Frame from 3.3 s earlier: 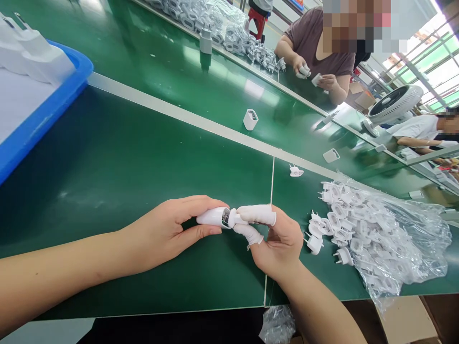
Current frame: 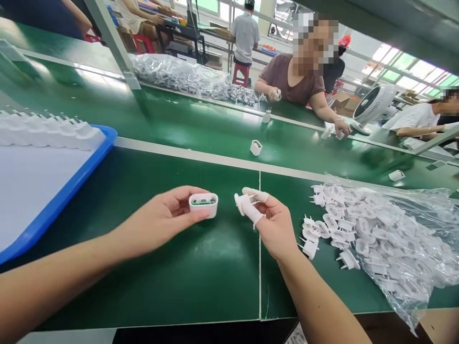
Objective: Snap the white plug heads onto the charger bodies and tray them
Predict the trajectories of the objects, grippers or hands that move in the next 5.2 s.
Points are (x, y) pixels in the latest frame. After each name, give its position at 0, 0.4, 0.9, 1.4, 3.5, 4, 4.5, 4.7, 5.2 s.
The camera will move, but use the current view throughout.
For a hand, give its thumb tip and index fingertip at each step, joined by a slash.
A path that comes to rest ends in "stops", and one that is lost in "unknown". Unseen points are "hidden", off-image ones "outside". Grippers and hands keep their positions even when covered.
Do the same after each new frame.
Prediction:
white charger body: (203, 204) (196, 215) (190, 220) (193, 227) hidden hidden hidden hidden hidden
white plug head: (242, 203) (210, 211) (195, 214) (199, 220) hidden hidden hidden hidden hidden
white charger body: (256, 147) (256, 147) (256, 147) (256, 147) (256, 147) (256, 147) (142, 114) (185, 125) (209, 222)
white plug head: hidden hidden hidden hidden hidden (287, 196) (261, 191) (259, 194) (232, 209)
left hand: (215, 211)/(210, 198) (209, 222)/(214, 212) (208, 229)/(216, 223) (204, 235)/(217, 230) unknown
right hand: (237, 205)/(240, 193) (223, 218)/(224, 217) (216, 225)/(206, 220) (216, 230)/(203, 229) unknown

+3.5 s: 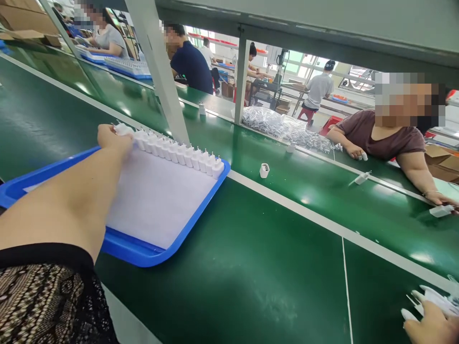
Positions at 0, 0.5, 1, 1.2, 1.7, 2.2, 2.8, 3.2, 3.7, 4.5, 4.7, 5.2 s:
white charger body: (264, 170) (264, 170) (276, 173) (318, 195) (319, 302) (304, 290) (301, 294) (299, 297) (297, 311) (296, 317) (301, 314) (295, 324)
white plug head: hidden (381, 285) (371, 281) (377, 289) (342, 295) (325, 299) (325, 305) (320, 307) (318, 320) (316, 324) (321, 319) (315, 329)

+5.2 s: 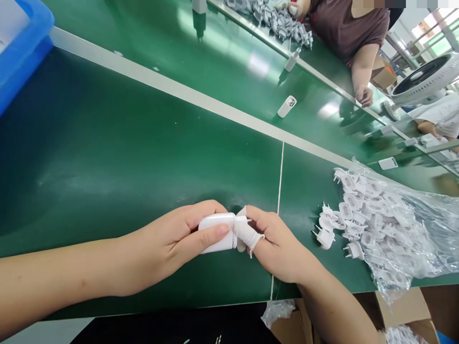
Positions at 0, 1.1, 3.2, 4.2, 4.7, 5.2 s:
white charger body: (217, 233) (210, 226) outside hidden hidden hidden
white plug head: (240, 229) (231, 226) outside hidden hidden hidden
white charger body: (287, 106) (287, 106) (287, 106) (222, 164) (226, 200) (219, 200)
white plug head: hidden hidden hidden (305, 184) (260, 192) (256, 202)
left hand: (232, 221)/(223, 242) (222, 208)/(218, 223) outside (240, 145)/(231, 146) (234, 210)/(236, 194) (232, 213)/(230, 192)
right hand: (227, 234)/(239, 239) (215, 230)/(226, 243) (317, 211)/(320, 213) (294, 201)/(282, 170) (259, 197)/(258, 181) (242, 215)/(251, 188)

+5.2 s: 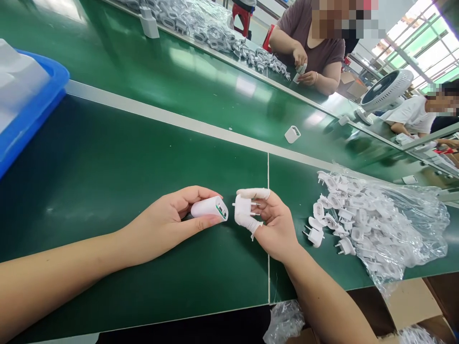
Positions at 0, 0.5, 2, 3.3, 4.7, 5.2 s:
white charger body: (210, 208) (209, 217) (209, 231) (213, 224) hidden hidden
white plug head: (243, 207) (231, 216) (226, 228) (230, 222) hidden hidden
left hand: (222, 218)/(222, 202) (225, 227)/(224, 213) (218, 233)/(226, 224) (217, 227)/(228, 222) unknown
right hand: (231, 220)/(238, 195) (228, 225)/(224, 206) (231, 231)/(220, 228) (216, 228)/(229, 221) (306, 208)/(308, 189) (315, 209)/(300, 192)

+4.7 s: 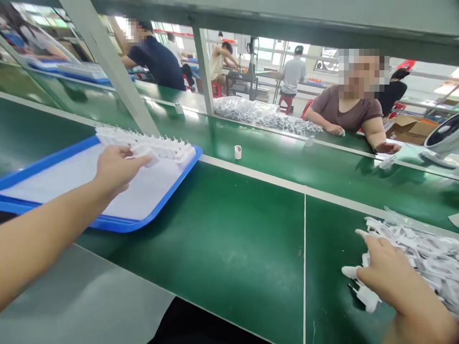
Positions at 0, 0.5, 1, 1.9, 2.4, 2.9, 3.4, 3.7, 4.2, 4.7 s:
white charger body: (237, 152) (237, 152) (245, 177) (259, 226) (260, 231) (260, 233) (256, 242) (255, 245) (255, 254) (255, 257)
white plug head: hidden (355, 251) (312, 236) (288, 234) (285, 229) (280, 232) (272, 238) (271, 240) (267, 246) (265, 246)
right hand: (355, 257)/(356, 234) (366, 259)/(345, 236) (304, 223)/(308, 219) (282, 237)/(283, 217) (285, 225)/(281, 223) (278, 240)/(279, 226) (273, 243)/(272, 236) (271, 244)/(270, 237) (270, 250)/(262, 240) (266, 248)/(259, 243)

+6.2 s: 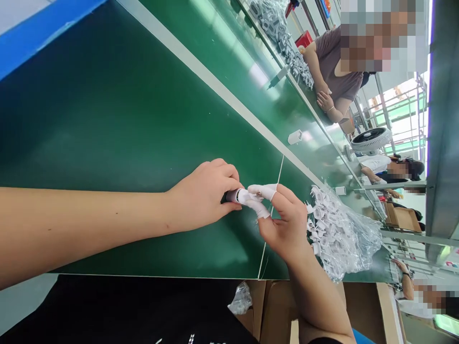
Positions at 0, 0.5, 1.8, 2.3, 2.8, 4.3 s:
white charger body: (232, 196) (232, 196) hidden outside hidden hidden
white plug head: (244, 196) (243, 196) hidden outside hidden hidden
white charger body: (295, 137) (295, 137) (295, 137) (295, 137) (295, 137) (263, 200)
white plug head: hidden hidden hidden (298, 199) (279, 199) (260, 200)

